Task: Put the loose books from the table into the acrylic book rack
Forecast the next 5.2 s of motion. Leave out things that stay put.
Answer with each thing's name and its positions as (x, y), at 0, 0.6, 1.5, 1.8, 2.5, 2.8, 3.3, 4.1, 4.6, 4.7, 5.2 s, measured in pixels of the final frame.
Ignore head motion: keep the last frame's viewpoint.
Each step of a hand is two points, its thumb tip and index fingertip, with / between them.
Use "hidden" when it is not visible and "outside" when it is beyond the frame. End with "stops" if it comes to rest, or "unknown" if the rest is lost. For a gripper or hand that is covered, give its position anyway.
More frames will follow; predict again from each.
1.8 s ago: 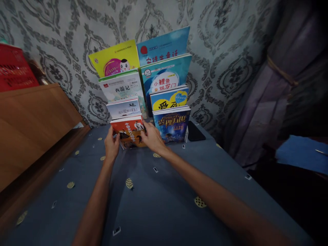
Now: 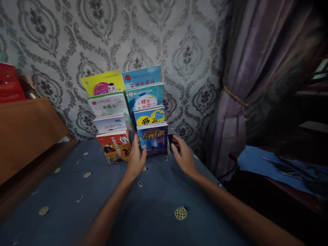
left hand: (144, 149)/(137, 134) (147, 142)/(138, 129) (142, 167)/(144, 152) (139, 137)/(132, 123) (137, 128)/(131, 114) (124, 153)/(129, 143) (129, 186)/(134, 182) (123, 207)/(129, 200) (123, 208)/(129, 201) (123, 207)/(129, 201) (116, 189)/(123, 182)
right hand: (172, 144)/(171, 137) (166, 131)/(165, 122) (178, 144)/(179, 140) (172, 128)/(171, 125) (163, 113)/(165, 106) (169, 143)/(165, 133) (163, 182)/(157, 175) (164, 180)/(158, 176) (164, 181)/(158, 176) stops

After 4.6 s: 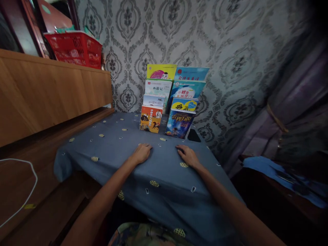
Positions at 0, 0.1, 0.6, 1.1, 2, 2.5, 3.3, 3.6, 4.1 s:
left hand: (149, 150)/(153, 150) (150, 150)/(153, 150) (145, 142)/(149, 141) (141, 132)/(142, 132) stops
right hand: (179, 150)/(175, 147) (179, 151)/(174, 148) (178, 151)/(175, 147) (192, 141)/(188, 140) (190, 136)/(196, 134) (190, 136)/(197, 132) (195, 134)/(203, 131) (195, 136)/(202, 132) (195, 138)/(200, 134)

